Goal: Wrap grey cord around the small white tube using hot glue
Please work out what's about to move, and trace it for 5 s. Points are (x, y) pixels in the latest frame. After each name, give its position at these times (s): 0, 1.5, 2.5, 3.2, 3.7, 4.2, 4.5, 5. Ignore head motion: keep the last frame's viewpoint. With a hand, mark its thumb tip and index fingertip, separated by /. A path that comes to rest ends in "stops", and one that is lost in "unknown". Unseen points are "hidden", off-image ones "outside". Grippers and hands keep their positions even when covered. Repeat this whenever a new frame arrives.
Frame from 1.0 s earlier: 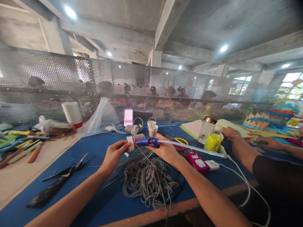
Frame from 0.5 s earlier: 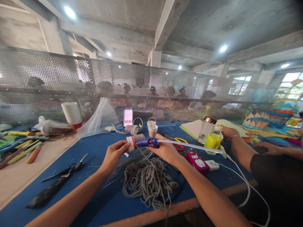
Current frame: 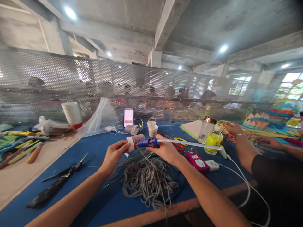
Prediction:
blue hot glue gun: (151, 143) (153, 138) (174, 131) (169, 137) (169, 138) stops
right hand: (148, 149)/(151, 146) (150, 144)/(152, 140) (173, 133)/(176, 129) (170, 142)/(173, 136) (160, 138)/(161, 137) (144, 150)/(144, 148) (143, 153)/(145, 148) (142, 154)/(142, 155)

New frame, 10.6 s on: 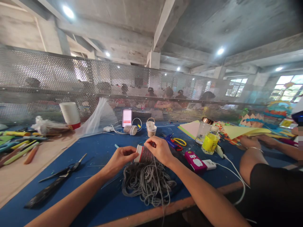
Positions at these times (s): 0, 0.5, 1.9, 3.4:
small white tube wrapped in cord: (143, 154) (143, 154) (143, 155) (141, 145)
left hand: (140, 154)/(140, 156) (139, 154)/(140, 156) (140, 154)/(140, 156) (134, 146)/(137, 149)
right hand: (147, 144)/(146, 145) (146, 144)/(147, 145) (146, 145)/(147, 146) (147, 142)/(145, 138)

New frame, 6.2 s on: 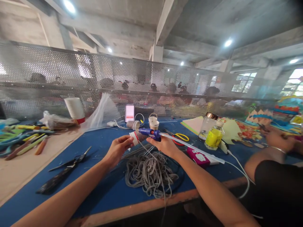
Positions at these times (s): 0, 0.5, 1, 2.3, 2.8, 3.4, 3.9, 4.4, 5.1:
blue hot glue gun: (152, 134) (152, 137) (151, 138) stops
right hand: (149, 139)/(151, 141) (147, 143)/(150, 142) (147, 144)/(151, 143) (148, 144)/(153, 143) stops

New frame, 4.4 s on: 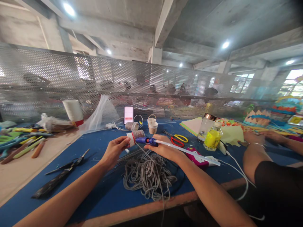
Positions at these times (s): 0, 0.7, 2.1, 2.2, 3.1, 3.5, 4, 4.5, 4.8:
blue hot glue gun: (150, 141) (149, 142) (154, 132) (156, 130) (177, 123) (176, 128) (171, 135) stops
right hand: (146, 147)/(152, 147) (146, 148)/(152, 147) (149, 139)/(150, 139) (151, 135)/(152, 138) (176, 128)/(179, 123) (177, 134)/(179, 130) (176, 138)/(175, 135) (157, 137)/(158, 137) (142, 151)/(140, 148)

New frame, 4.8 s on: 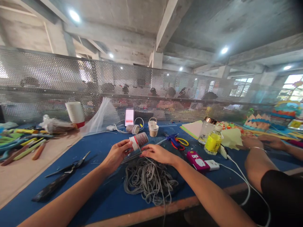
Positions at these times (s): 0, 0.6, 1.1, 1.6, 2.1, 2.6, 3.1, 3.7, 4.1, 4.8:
small white tube wrapped in cord: (139, 141) (142, 146) (144, 151) (144, 152) stops
left hand: (133, 143)/(134, 142) (138, 146)/(140, 145) (140, 149)/(142, 151) (140, 150)/(142, 153) (140, 151)/(142, 154) stops
right hand: (143, 154)/(141, 151) (146, 145)/(145, 146) (148, 144)/(147, 145) stops

